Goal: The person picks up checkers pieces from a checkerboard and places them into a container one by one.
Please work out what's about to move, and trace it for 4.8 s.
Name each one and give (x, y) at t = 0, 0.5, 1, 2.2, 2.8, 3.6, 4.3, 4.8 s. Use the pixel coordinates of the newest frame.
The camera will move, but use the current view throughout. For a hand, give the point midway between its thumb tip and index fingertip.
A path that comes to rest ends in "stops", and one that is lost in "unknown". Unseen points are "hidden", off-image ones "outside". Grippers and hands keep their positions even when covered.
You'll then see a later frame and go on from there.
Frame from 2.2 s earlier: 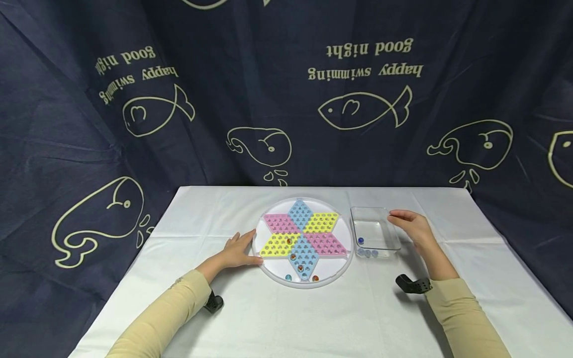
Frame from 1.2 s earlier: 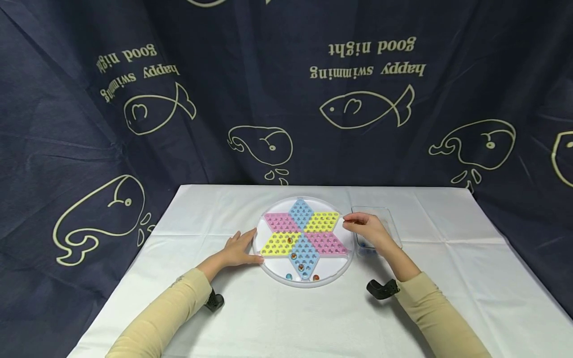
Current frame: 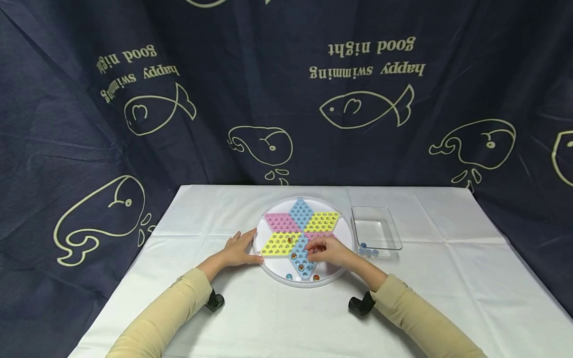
orange glass marble: (302, 266) (302, 266) (301, 266) (304, 259) (314, 240) (336, 222) (359, 211) (378, 208)
right hand: (312, 256) (306, 268) (305, 270) (309, 263) (319, 245) (339, 226) (363, 213) (382, 210)

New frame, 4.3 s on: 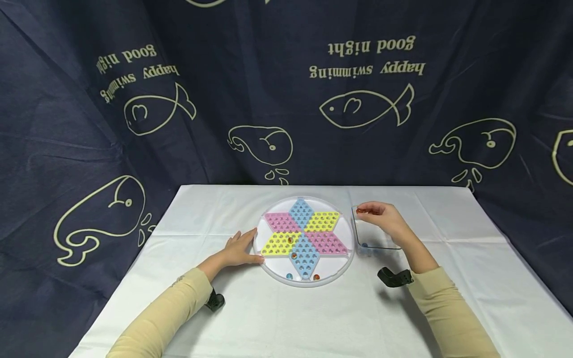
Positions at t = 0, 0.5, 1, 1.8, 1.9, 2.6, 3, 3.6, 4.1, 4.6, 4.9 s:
orange glass marble: (359, 211) (378, 208) (388, 209) (368, 244) stops
right hand: (363, 213) (382, 210) (392, 210) (400, 215) (400, 215) (385, 212) (370, 211) (350, 215) (335, 219) (320, 228) (310, 237)

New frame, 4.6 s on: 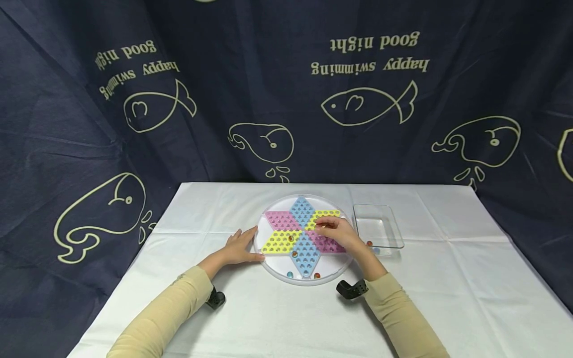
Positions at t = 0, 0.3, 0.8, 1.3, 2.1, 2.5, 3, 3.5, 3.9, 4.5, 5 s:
orange glass marble: (295, 254) (295, 254) (295, 254) (294, 253) (298, 248) (303, 239) (315, 227) (334, 214) (349, 209) (370, 206) (382, 209)
right hand: (321, 227) (311, 236) (300, 245) (297, 254) (301, 251) (307, 243) (319, 230) (338, 217) (353, 211) (374, 208) (386, 210)

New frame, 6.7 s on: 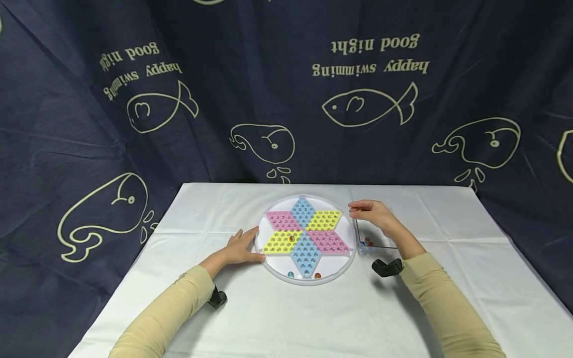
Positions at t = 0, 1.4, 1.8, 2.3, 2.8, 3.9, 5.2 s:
orange glass marble: (292, 238) (292, 238) (292, 238) (292, 238) (291, 238) (292, 236) (306, 213)
right hand: (355, 210) (306, 224) (300, 230) (296, 235) (294, 239) (296, 239) (310, 215)

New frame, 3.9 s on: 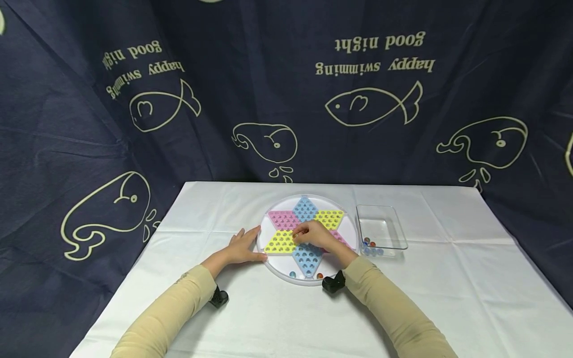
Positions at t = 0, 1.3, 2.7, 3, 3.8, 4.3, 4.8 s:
orange glass marble: (295, 236) (309, 213) (355, 201) (364, 202) (381, 205) (388, 209) (391, 212)
right hand: (298, 239) (312, 215) (356, 203) (366, 203) (383, 206) (389, 209) (392, 214)

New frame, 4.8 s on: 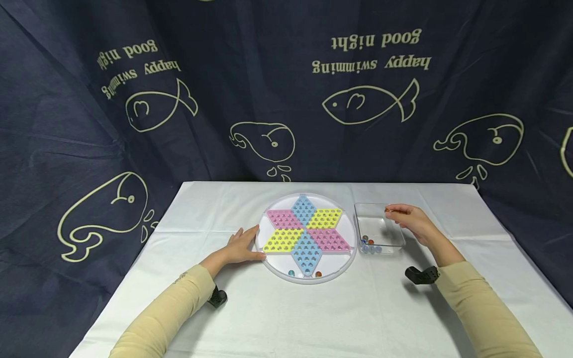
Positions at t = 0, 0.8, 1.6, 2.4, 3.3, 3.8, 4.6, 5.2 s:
orange glass marble: (388, 210) (367, 233) (367, 233) (367, 233) (367, 233) (367, 233) hidden hidden
right hand: (390, 212) (390, 210) (362, 221) (335, 250) (325, 271) (324, 277) stops

